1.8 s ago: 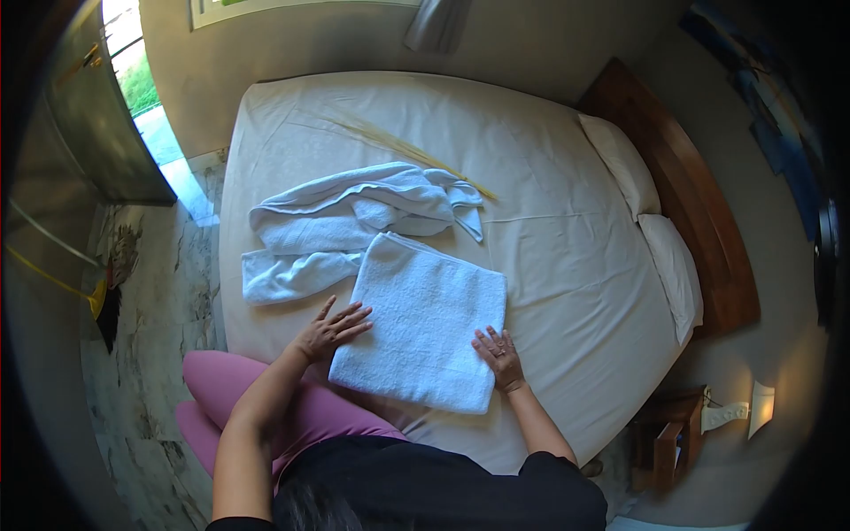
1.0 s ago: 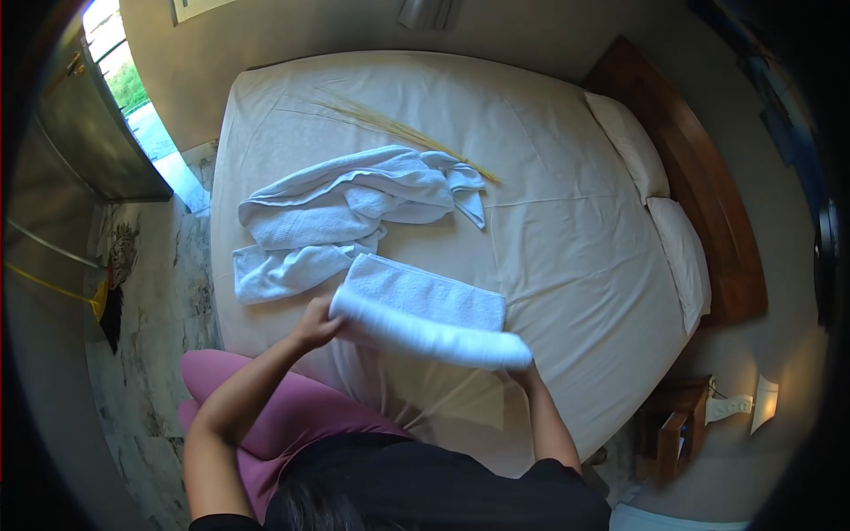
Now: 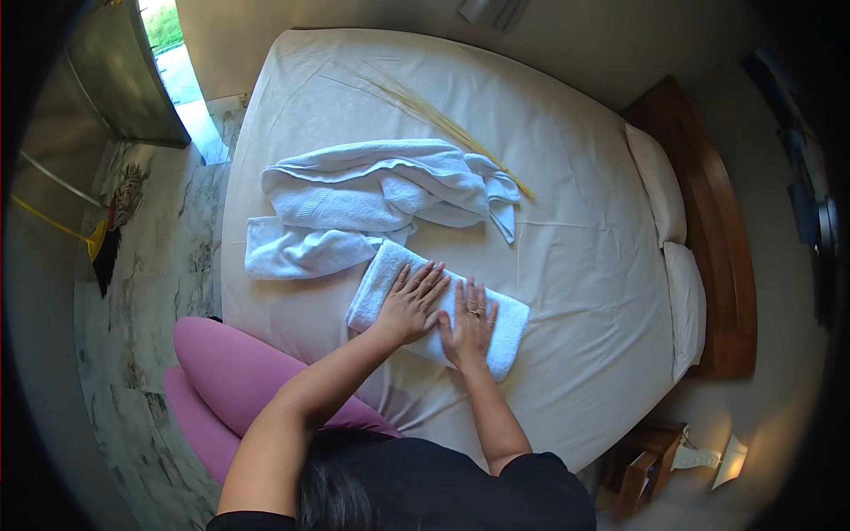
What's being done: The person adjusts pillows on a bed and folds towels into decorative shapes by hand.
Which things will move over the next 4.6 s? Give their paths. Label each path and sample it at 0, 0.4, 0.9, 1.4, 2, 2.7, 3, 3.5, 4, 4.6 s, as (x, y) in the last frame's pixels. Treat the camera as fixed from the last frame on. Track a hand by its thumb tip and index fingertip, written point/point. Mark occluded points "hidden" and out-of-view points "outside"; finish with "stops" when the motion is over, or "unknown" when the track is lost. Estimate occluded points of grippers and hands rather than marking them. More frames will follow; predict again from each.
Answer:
folded white towel: (438, 311) (423, 307) (436, 318) (456, 337) (636, 192) (584, 238) (584, 234) (578, 242) stops
left hand: (441, 312)/(444, 275) (409, 287)/(401, 251) (373, 308)/(371, 272) (367, 307)/(367, 277) (356, 308)/(360, 299) (353, 311)/(358, 300) (353, 311)/(356, 301) (353, 315)/(357, 301) (253, 326)/(259, 314) (238, 337)/(246, 323)
right hand: (442, 312)/(464, 283) (476, 310)/(503, 292) (503, 316)/(500, 319) (510, 348)/(513, 327) (654, 224)/(654, 215) (600, 280)/(623, 290) (573, 247)/(586, 242) (518, 257)/(532, 249) (292, 184)/(293, 155) (298, 189)/(298, 186)

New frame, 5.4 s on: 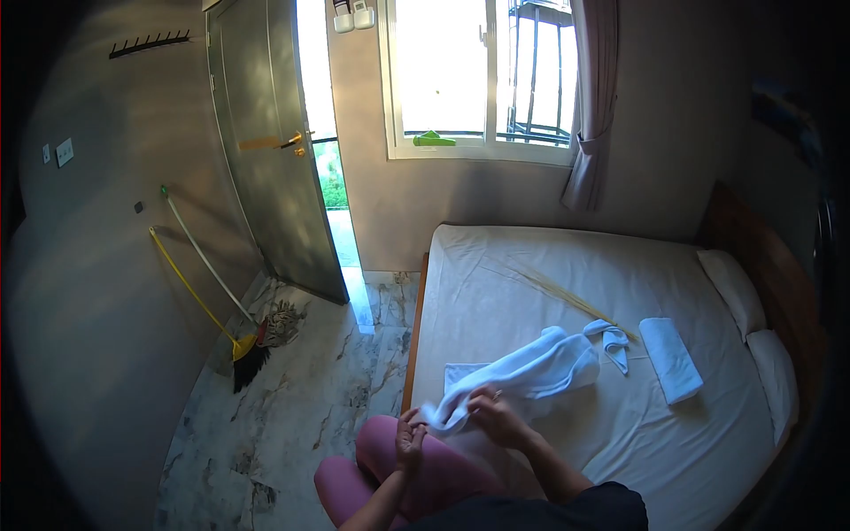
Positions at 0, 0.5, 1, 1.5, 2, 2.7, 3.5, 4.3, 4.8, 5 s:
large white bath towel: (521, 374) (510, 391) (515, 394) (548, 314) (523, 425) (506, 434) (501, 393) (507, 401) (508, 375) (508, 364)
left hand: (422, 427)/(419, 413) (434, 443)/(432, 440) (426, 438)/(434, 437) (392, 274)/(407, 267) (291, 331)/(304, 327) (396, 419)/(378, 407) (415, 323)/(403, 310) (465, 421)/(464, 417) (470, 407)/(472, 408) (474, 381)/(490, 377)
right hand: (472, 416)/(470, 411) (443, 420)/(442, 415) (449, 420)/(449, 413) (698, 292)/(695, 293) (730, 366)/(726, 366) (546, 388)/(550, 379) (618, 419)/(623, 414) (548, 402)/(557, 396) (540, 340)/(534, 352) (558, 308)/(540, 313)

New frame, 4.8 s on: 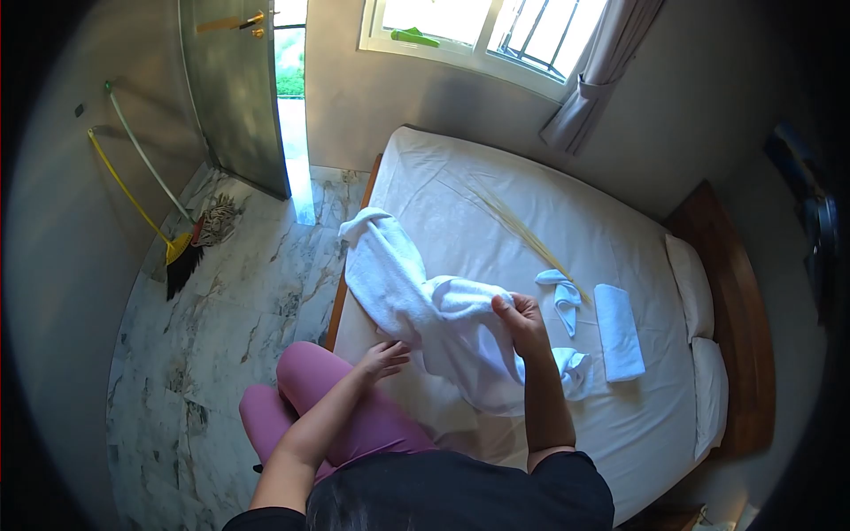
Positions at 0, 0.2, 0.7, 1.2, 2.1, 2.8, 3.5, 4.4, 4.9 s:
large white bath towel: (449, 319) (449, 305) (491, 261) (462, 325) (464, 340) (519, 294) (439, 323) (447, 324) (449, 326)
left hand: (401, 345)/(404, 343) (409, 318)/(428, 315) (277, 192)/(293, 190) (342, 195)/(341, 193) (423, 320)/(426, 308) (340, 211)/(338, 207) (375, 369)/(376, 368) (369, 348)/(365, 339) (362, 348)/(360, 337)
right hand: (497, 296)/(485, 308) (533, 270)/(506, 269) (700, 222)/(686, 216) (620, 267)/(627, 263) (564, 325)/(569, 311) (714, 294)/(696, 277) (403, 343)/(405, 338) (422, 349)/(436, 342) (391, 346)/(380, 337)

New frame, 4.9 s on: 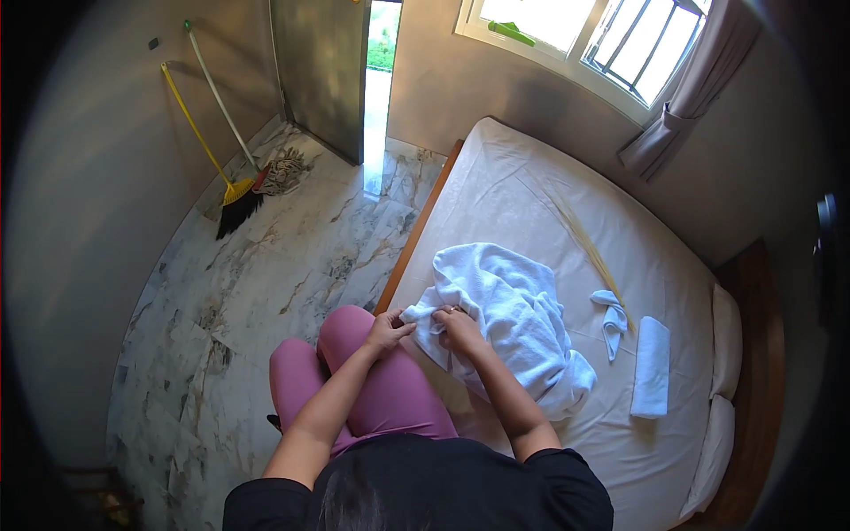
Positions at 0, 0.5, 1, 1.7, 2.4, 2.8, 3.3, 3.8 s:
large white bath towel: (505, 323) (504, 323) (504, 324) (544, 322) (527, 339) (559, 338) (544, 335) (535, 332)
left hand: (415, 326)/(415, 314) (414, 319)/(411, 312) (413, 319)/(405, 309) (364, 212)/(361, 221) (444, 324)/(449, 309) (539, 346)/(541, 326) (506, 298)/(526, 291) (394, 264)/(408, 244)
right hand: (443, 330)/(435, 318) (450, 321)/(457, 316) (459, 325)/(459, 321) (740, 259)/(743, 249) (539, 346)/(540, 347) (518, 352)/(514, 337) (558, 345)/(561, 346) (632, 363)/(638, 369)

